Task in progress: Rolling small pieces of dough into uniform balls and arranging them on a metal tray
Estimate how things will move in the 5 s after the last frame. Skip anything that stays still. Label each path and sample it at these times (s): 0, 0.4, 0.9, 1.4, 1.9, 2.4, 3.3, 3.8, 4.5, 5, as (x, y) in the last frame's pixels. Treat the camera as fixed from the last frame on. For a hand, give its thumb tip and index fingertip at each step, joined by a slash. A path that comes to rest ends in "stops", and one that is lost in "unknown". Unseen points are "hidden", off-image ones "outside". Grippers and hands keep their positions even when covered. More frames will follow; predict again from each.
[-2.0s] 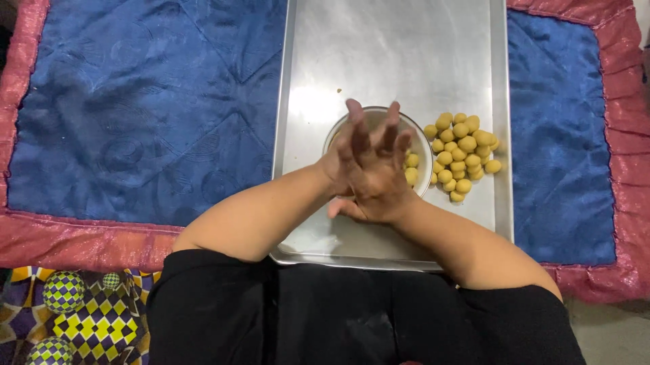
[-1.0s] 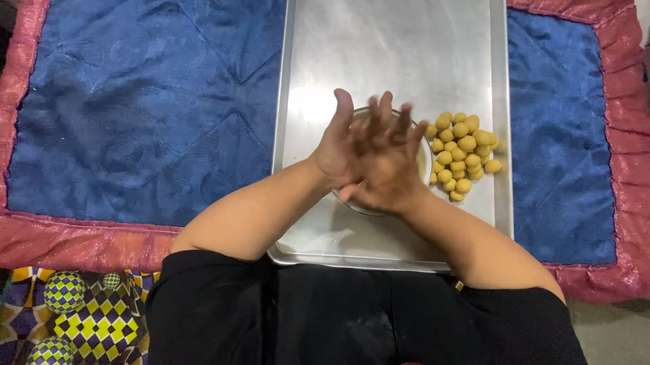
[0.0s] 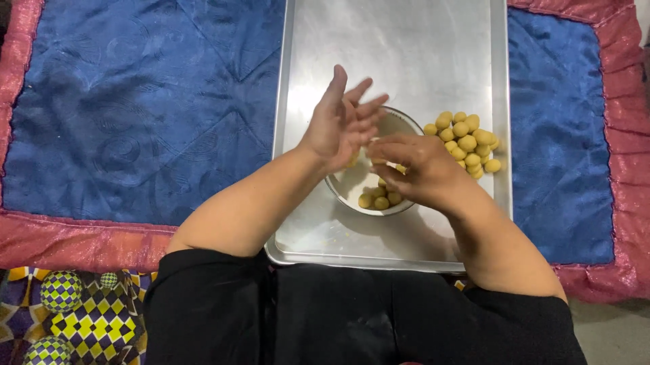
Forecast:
small yellow dough ball: (378, 160) (371, 182) (371, 182) (371, 182) (371, 182) (371, 182) (371, 182) hidden hidden hidden
small piece of yellow dough: hidden hidden (355, 134) (354, 129) (382, 133) (376, 136) (365, 141) hidden hidden hidden
left hand: (327, 67)/(366, 77) (342, 65)/(357, 66) (350, 73)/(360, 72) (355, 76)/(362, 70) (371, 87)/(376, 92) (366, 95)/(389, 110) (325, 78)/(385, 86) (365, 106)/(403, 108) (346, 103)/(424, 118) (338, 166)/(399, 99)
right hand: (379, 171)/(367, 160) (374, 162)/(367, 133) (358, 143)/(360, 130) (360, 137)/(352, 131) (390, 135)/(374, 120) (361, 145)/(351, 142) (397, 116)/(397, 91) (362, 154)/(398, 77) (367, 140)/(401, 81) (338, 190)/(377, 107)

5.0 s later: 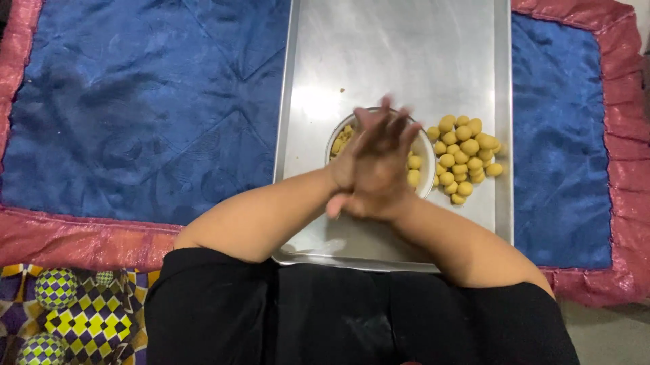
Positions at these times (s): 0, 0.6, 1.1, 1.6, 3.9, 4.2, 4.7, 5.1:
left hand: (340, 168)/(402, 103) (336, 96)/(410, 103) (345, 122)/(416, 104) (357, 113)/(413, 117) (344, 97)/(392, 129) (373, 122)/(402, 107) (363, 114)/(397, 117) (350, 95)/(430, 119)
right hand: (340, 193)/(379, 110) (349, 184)/(389, 101) (364, 171)/(409, 87) (350, 170)/(395, 102) (331, 192)/(359, 120) (318, 204)/(362, 118) (324, 211)/(348, 130) (356, 173)/(369, 93)

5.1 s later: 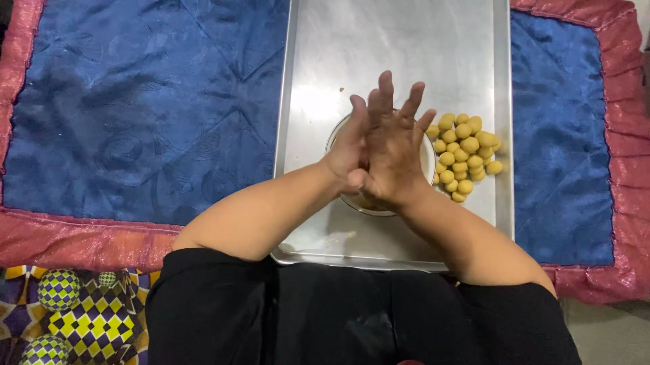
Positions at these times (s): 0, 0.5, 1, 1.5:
left hand: (349, 92)/(429, 115) (341, 85)/(404, 95) (345, 92)/(394, 114) (347, 87)/(411, 117)
right hand: (355, 170)/(367, 90) (327, 204)/(342, 116) (333, 183)/(359, 110) (382, 146)/(378, 130)

